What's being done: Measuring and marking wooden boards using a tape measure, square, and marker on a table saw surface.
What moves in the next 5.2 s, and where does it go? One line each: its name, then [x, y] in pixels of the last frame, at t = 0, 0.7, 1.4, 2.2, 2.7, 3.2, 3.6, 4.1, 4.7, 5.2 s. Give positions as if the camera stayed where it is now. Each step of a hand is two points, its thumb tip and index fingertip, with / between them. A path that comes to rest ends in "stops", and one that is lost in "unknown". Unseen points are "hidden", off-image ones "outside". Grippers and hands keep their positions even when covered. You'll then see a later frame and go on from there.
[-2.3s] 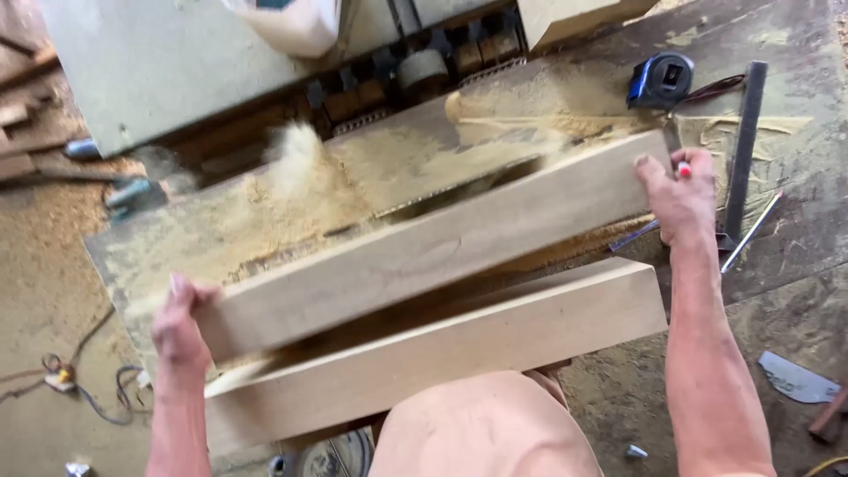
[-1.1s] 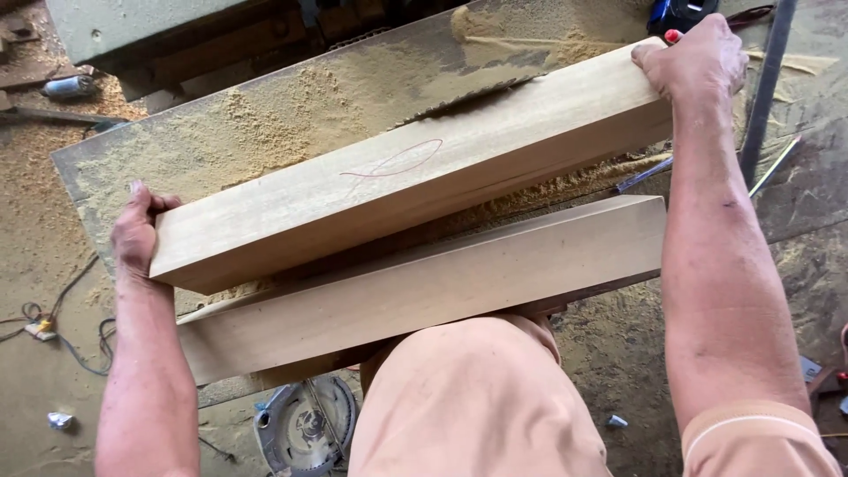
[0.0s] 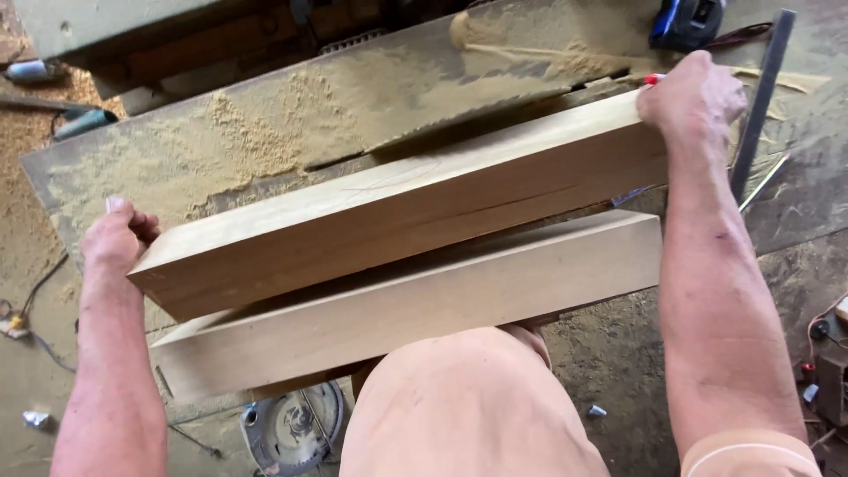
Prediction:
pale wooden board with dark edge stains: [398, 205] [400, 192] [421, 198] [418, 200] [432, 219] [428, 227] [401, 219] [438, 207] [445, 204] [440, 214]
white marker with red end: [655, 80] [664, 76] [731, 141] [682, 104] [719, 181] [485, 273] [431, 263] [689, 159] [786, 109] [747, 166]
blue ballpoint pen: [628, 196] [628, 196] [628, 196] [628, 196] [628, 196] [628, 196] [628, 196] [651, 171] [739, 104] [747, 100]
left hand: [125, 200]/[140, 212] [128, 175]/[151, 194] [114, 208]/[152, 227] [147, 184]/[175, 213] [106, 280]/[126, 300] [158, 264]/[171, 252] [141, 252]/[164, 255] [395, 220]/[394, 228] [433, 197]/[412, 211] [407, 192]/[403, 192]
right hand: [655, 96]/[686, 92] [669, 78]/[676, 65] [705, 138]/[727, 134] [676, 106]/[682, 100] [681, 180]/[714, 166] [474, 246]/[462, 227] [422, 255]/[427, 265] [676, 178]/[663, 158] [799, 93]/[783, 79] [713, 168]/[741, 138]

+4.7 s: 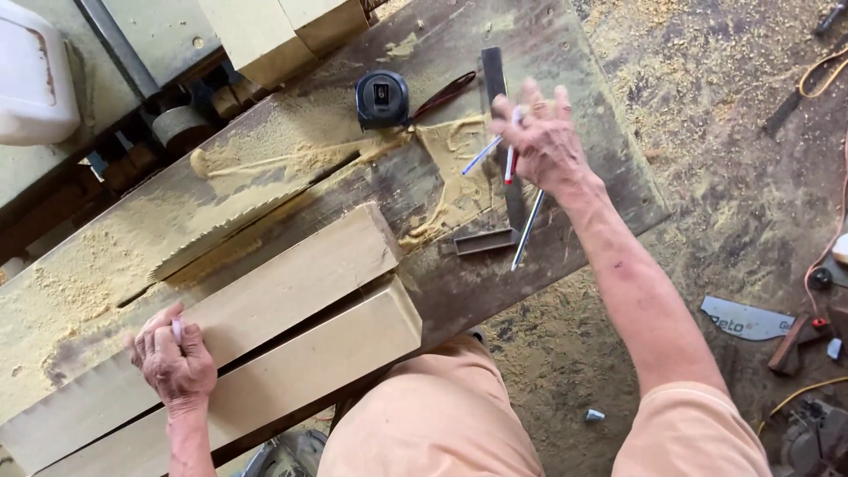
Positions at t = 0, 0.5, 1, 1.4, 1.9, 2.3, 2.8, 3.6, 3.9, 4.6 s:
pale wooden board: [258, 390] [258, 390] [258, 390] [259, 387] [284, 389] [282, 401] [254, 395] [264, 402] [241, 396] [239, 385]
white marker with red end: [510, 152] [500, 210] [444, 291] [417, 316] [441, 290] [438, 301] [419, 291] [444, 311] [427, 304] [432, 284]
left hand: [187, 324]/[190, 332] [178, 320]/[183, 317] outside outside outside outside outside outside outside outside
right hand: [517, 135]/[493, 129] [477, 216]/[482, 187] [415, 281]/[423, 252] [394, 301]/[405, 283] [406, 282]/[422, 255] [411, 303]/[414, 269] [405, 296]/[409, 281] [430, 307]/[430, 301] [405, 296]/[416, 288] [405, 267]/[430, 276]

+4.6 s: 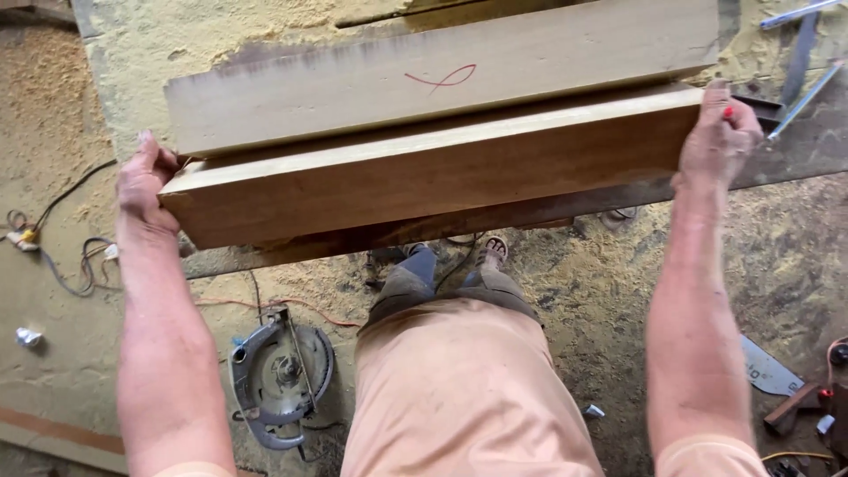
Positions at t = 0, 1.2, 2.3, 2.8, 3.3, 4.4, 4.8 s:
pale wooden board: [437, 168] [456, 199] [443, 199] [462, 238] [462, 216] [389, 206] [389, 206]
white marker with red end: [729, 114] [502, 222] [703, 106] [730, 218] [544, 223] [823, 257] outside
left hand: [146, 133]/[161, 159] [145, 229]/[185, 239] [171, 206]/[202, 210] [163, 275]/[204, 251] [172, 220]/[213, 211] [647, 206]/[653, 200] outside
right hand: [721, 79]/[715, 112] [477, 206]/[469, 196] [686, 103]/[702, 101] [711, 203]/[725, 194] [531, 199]/[528, 183] [809, 226]/[788, 209] outside

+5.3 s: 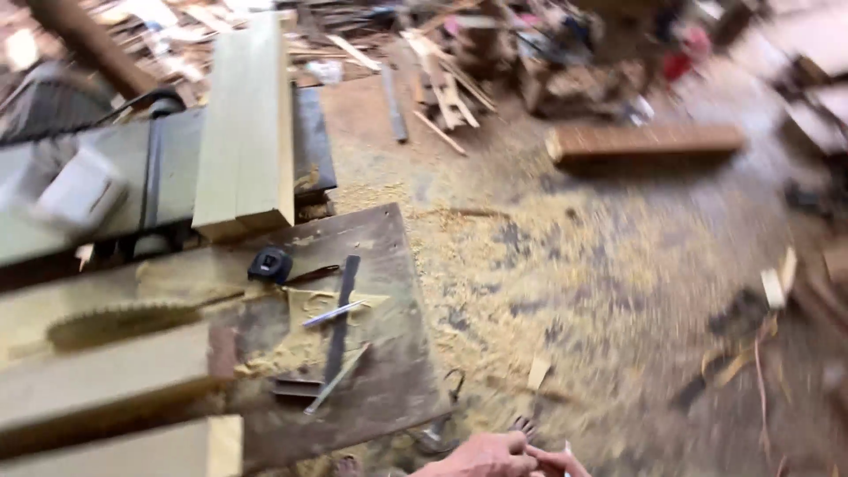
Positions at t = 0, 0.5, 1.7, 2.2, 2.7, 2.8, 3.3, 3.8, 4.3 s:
long greenish wooden board: [265, 126] [265, 126] [265, 126] [265, 126] [274, 104] [277, 100] [310, 103] [308, 98] [287, 113]
white marker with red end: hidden hidden [297, 74] [276, 14] [266, 16] [272, 9] outside outside [266, 7]
left hand: [533, 474]/[529, 469] [507, 300]/[512, 293] [293, 137]/[281, 123] [270, 206]/[261, 208] [262, 229]/[261, 239] [278, 227]/[274, 237] [339, 233]/[335, 242] [311, 212]/[313, 219] [265, 231]/[262, 238]

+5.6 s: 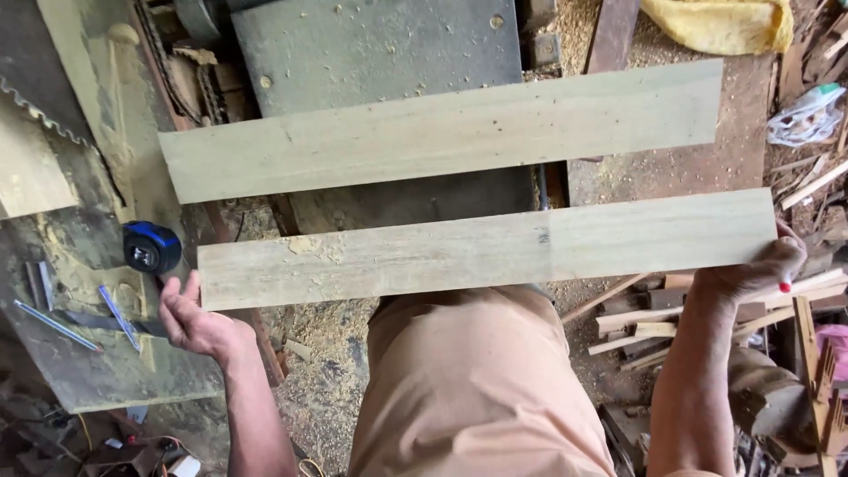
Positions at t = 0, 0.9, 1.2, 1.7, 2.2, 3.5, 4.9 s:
long greenish wooden board: [488, 249] [506, 234] [505, 233] [505, 231] [505, 231] [486, 219] [494, 286]
white marker with red end: [784, 284] [818, 237] [817, 231] [750, 298] [455, 286] [822, 186] [786, 321]
left hand: [170, 298]/[172, 285] [248, 267]/[243, 250] [425, 276]/[409, 241] [273, 308]/[254, 295] [424, 344]/[438, 322] [174, 267]/[195, 255] [234, 336]/[233, 340]
right hand: [778, 244]/[772, 231] [811, 200]/[797, 202] [808, 192]/[792, 186] [769, 257]/[747, 223] [436, 269]/[434, 260] [810, 168]/[788, 179] [786, 286]/[773, 264]

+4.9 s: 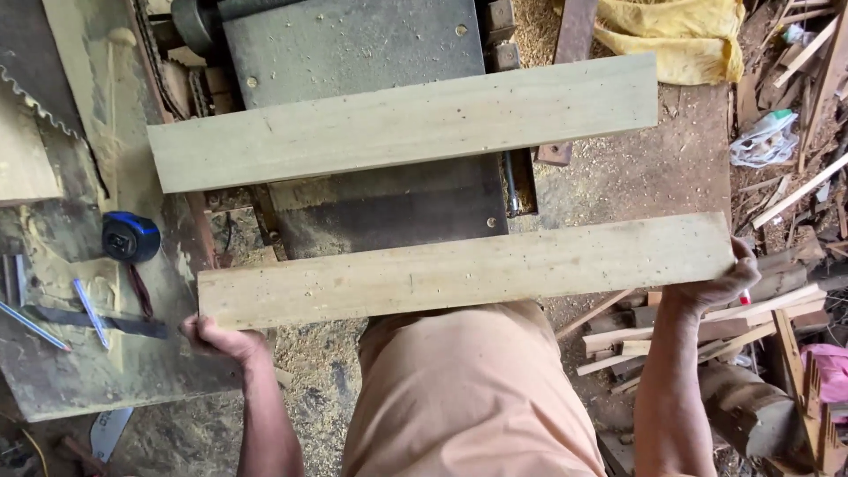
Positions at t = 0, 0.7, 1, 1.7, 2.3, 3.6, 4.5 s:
long greenish wooden board: [466, 270] [457, 221] [462, 223] [456, 188] [441, 175] [443, 185] [467, 230]
white marker with red end: [745, 297] [761, 222] [761, 230] [788, 158] [717, 137] [707, 208] [721, 173]
left hand: [208, 322]/[207, 326] [188, 235]/[195, 240] [191, 246]/[187, 240] [139, 192]/[143, 181] [200, 166]/[204, 159] [202, 153]/[210, 150] [203, 226]/[210, 232]
right hand: [740, 263]/[727, 243] [734, 182]/[729, 188] [737, 191]/[720, 187] [767, 133]/[759, 128] [732, 139]/[731, 111] [705, 168]/[693, 167] [712, 155]/[703, 146]

